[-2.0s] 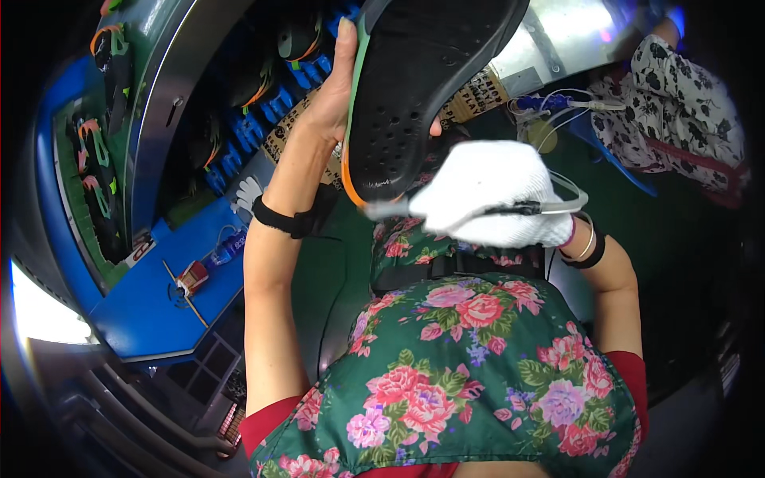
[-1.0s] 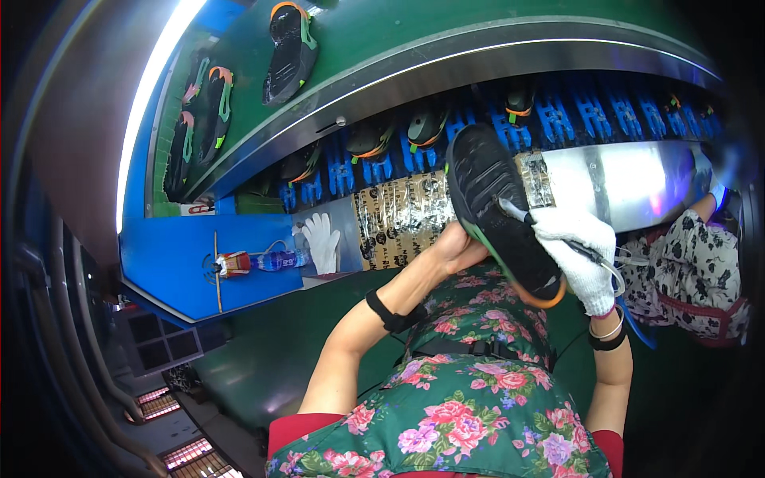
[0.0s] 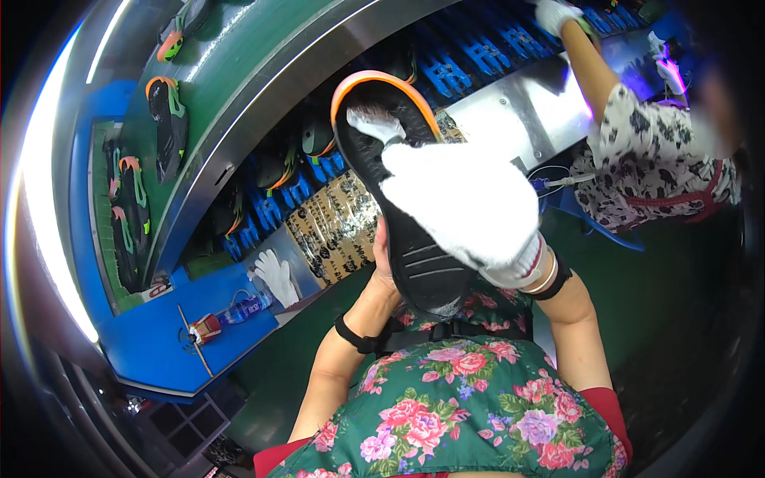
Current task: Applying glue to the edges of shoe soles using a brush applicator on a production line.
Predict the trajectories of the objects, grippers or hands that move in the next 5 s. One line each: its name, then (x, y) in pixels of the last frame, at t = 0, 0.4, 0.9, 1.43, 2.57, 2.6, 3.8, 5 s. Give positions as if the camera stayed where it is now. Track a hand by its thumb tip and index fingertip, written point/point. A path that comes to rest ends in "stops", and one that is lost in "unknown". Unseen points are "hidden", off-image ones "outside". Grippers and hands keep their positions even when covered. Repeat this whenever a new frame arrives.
glue brush applicator with tube: (397, 143) (397, 164) (385, 207) (381, 218) (408, 282) (409, 269) (355, 290) (455, 88)
black shoe sole with orange-green trim: (404, 191) (397, 192) (366, 181) (349, 159) (346, 171) (345, 172) (396, 163) (425, 161)
left hand: (356, 214)/(419, 185) (373, 208)/(425, 191) (328, 205)/(397, 172) (321, 179)/(400, 146) (305, 201)/(404, 154) (305, 201)/(409, 157) (321, 155)/(379, 153) (378, 162)/(444, 152)
right hand: (426, 213)/(393, 184) (420, 227)/(396, 202) (416, 246)/(400, 229) (406, 257)/(389, 246) (434, 295)/(427, 290) (434, 287)/(430, 281) (390, 321)/(366, 316) (478, 147)/(456, 123)

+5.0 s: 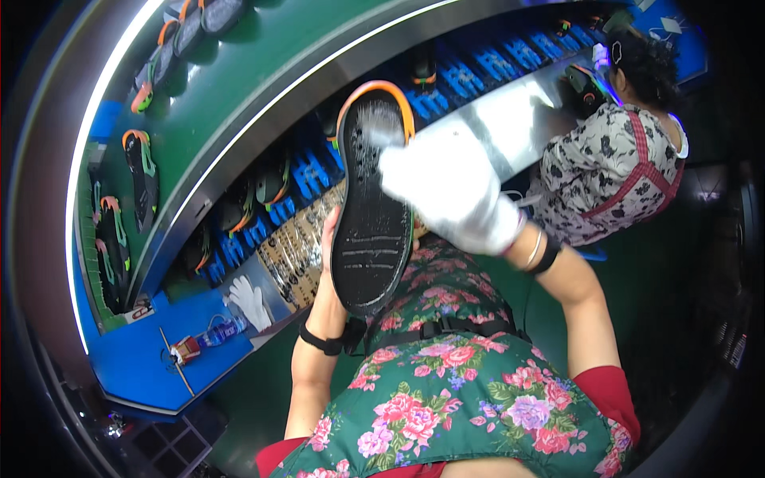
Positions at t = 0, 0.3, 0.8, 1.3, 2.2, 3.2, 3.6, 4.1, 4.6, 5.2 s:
glue brush applicator with tube: (392, 146) (429, 273) (454, 219) (419, 227) (462, 207) (482, 206) (485, 201) (473, 202) (472, 199) (446, 196)
black shoe sole with orange-green trim: (374, 201) (319, 204) (249, 229) (143, 132) stops
black shoe sole with orange-green trim: hidden hidden hidden hidden outside (300, 83) (295, 90) (199, 107) (205, 111) (217, 83)
left hand: (333, 204)/(390, 194) (277, 232)/(354, 197) (214, 289)/(280, 230) (162, 210)/(198, 171) outside (339, 166)/(298, 166) (286, 128)/(270, 99) (168, 139)/(184, 121) (190, 157)/(188, 131) (171, 134)/(147, 142)
right hand: (412, 195)/(391, 177) (454, 277)/(458, 267) (472, 220)/(466, 205) (437, 226)/(426, 215) (474, 211)/(468, 197) (496, 209)/(492, 197) (500, 205)/(498, 190) (488, 205)/(484, 190) (487, 201)/(484, 187) (460, 195)/(456, 183)

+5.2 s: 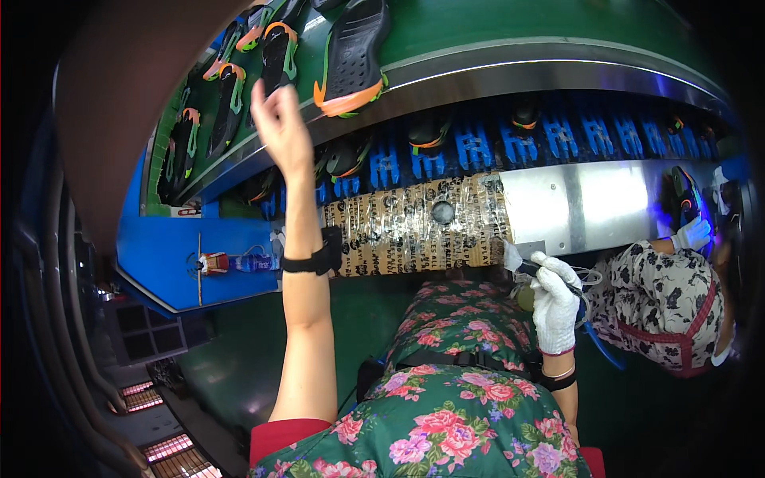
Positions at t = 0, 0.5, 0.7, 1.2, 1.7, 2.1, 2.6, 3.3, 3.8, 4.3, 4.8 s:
glue brush applicator with tube: (530, 269) (522, 262) (524, 261) (521, 262) (494, 254) (485, 270) (485, 264) (513, 270) (485, 294) (482, 266) (446, 286)
black shoe sole with orange-green trim: (354, 57) (354, 57) (354, 57) (332, 83) (445, 237) (461, 263) (460, 273) (474, 281) (463, 267) (442, 260) (437, 251)
left hand: (287, 90)/(259, 84) (272, 92)/(212, 107) (281, 84)/(237, 86) (305, 99)/(283, 79) (426, 258)/(452, 238) (418, 240)/(472, 248) (407, 250)/(462, 245) (414, 262)/(479, 259) (424, 263)/(473, 255) (422, 251)/(459, 249) unknown
right hand: (542, 276)/(545, 262) (535, 269)/(537, 255) (537, 268)/(539, 254) (532, 269)/(534, 252) (513, 275)/(509, 253) (492, 289)/(496, 274) (495, 287)/(498, 269) (502, 310)/(504, 297) (499, 322)/(502, 313) (475, 306)/(475, 293) (448, 318)/(444, 307)

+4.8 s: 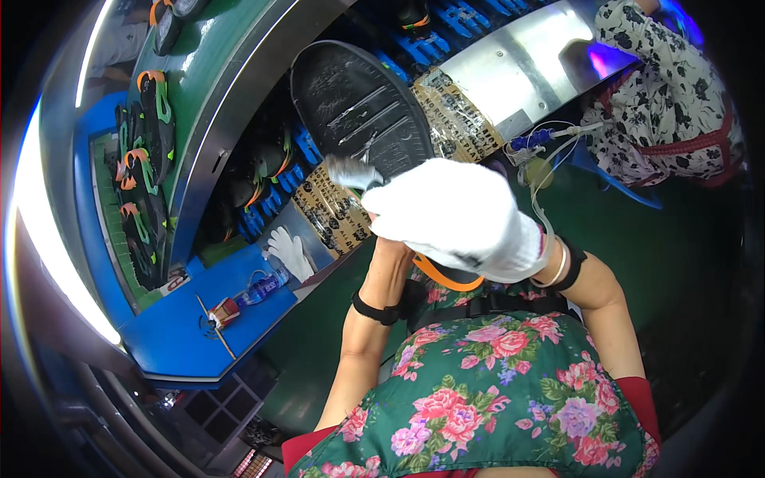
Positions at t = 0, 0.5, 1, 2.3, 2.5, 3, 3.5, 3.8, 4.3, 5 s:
glue brush applicator with tube: (375, 185) (394, 160) (385, 205) (412, 187) (421, 183) (436, 197) (436, 201) (431, 194) (443, 187) (444, 199)
black shoe sole with orange-green trim: (383, 165) (367, 156) (355, 139) (319, 113) (316, 116) (324, 118) (317, 122) (327, 109) (326, 101) (321, 98)
right hand: (411, 228)/(387, 214) (422, 217)/(402, 209) (414, 244)/(387, 228) (440, 228)/(424, 216) (449, 219)/(437, 206) (461, 226)/(453, 211) (463, 240)/(451, 227) (455, 232)/(443, 225) (465, 224)/(456, 214) (465, 238)/(453, 233)

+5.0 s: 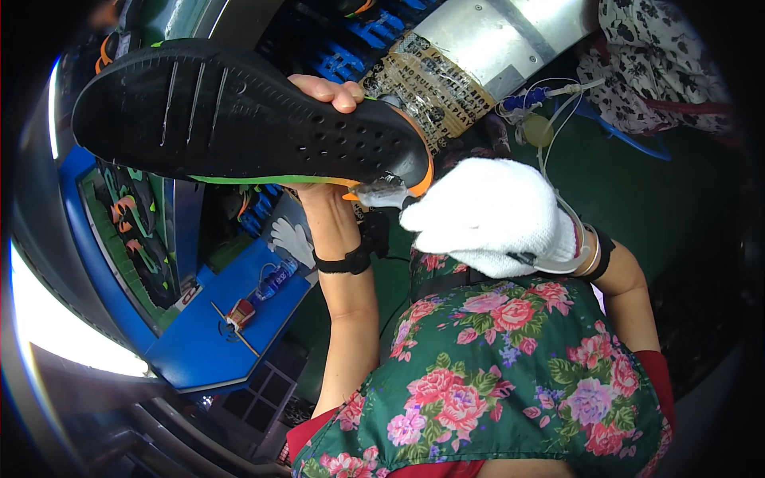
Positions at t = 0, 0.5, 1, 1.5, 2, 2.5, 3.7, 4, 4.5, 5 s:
glue brush applicator with tube: (409, 202) (401, 212) (401, 215) (423, 228) (428, 195) (414, 241) (442, 134) (431, 117) (394, 149) (294, 78)
black shoe sole with orange-green trim: (253, 122) (267, 114) (271, 112) (282, 105) (367, 94) (390, 114) (408, 120) (409, 107) (380, 112) (379, 116)
left hand: (251, 144)/(310, 99) (250, 147)/(321, 85) (248, 153)/(317, 84) (248, 137)/(327, 88) (269, 99)/(397, 48) (290, 81)/(423, 67) (353, 95)/(432, 99) (402, 116)/(436, 93) (351, 171)/(402, 112) (344, 153)/(408, 100)
right hand: (438, 238)/(422, 241) (431, 252)/(415, 253) (435, 254)/(418, 261) (458, 242)/(450, 234) (453, 231)/(436, 228) (454, 266)/(436, 267) (470, 146)/(465, 138) (469, 128)/(452, 125) (431, 171)/(414, 170) (381, 147)/(310, 135)

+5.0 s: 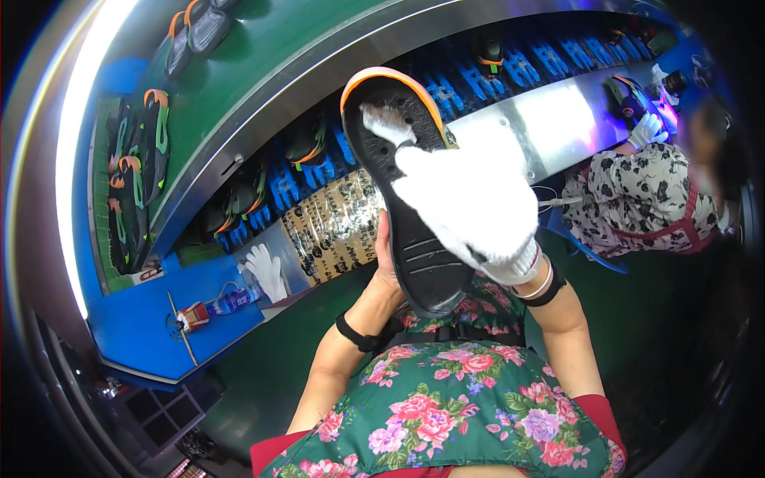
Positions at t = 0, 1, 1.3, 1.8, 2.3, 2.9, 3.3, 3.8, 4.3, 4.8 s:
glue brush applicator with tube: (406, 143) (398, 198) (398, 206) (399, 249) (404, 260) (415, 249) (416, 268) (450, 191) (485, 198) (463, 215)
black shoe sole with orange-green trim: (406, 191) (373, 163) (355, 156) (339, 161) (361, 150) (413, 176) (435, 166) (419, 178) (288, 186) (218, 67)
left hand: (373, 208)/(428, 187) (335, 183)/(405, 144) (321, 168)/(406, 128) (302, 178)/(375, 120) (303, 172)/(402, 126) (349, 140)/(419, 147) (376, 142)/(410, 154) (366, 175)/(429, 169) (228, 257)/(331, 178) (207, 155)/(198, 145)
right hand: (432, 208)/(407, 181) (414, 246)/(398, 229) (411, 258)/(393, 234) (424, 274)/(415, 260) (425, 292)/(413, 287) (443, 289)/(419, 282) (442, 304)/(419, 300) (467, 212)/(460, 201) (503, 212)/(507, 203) (477, 221)/(470, 206)

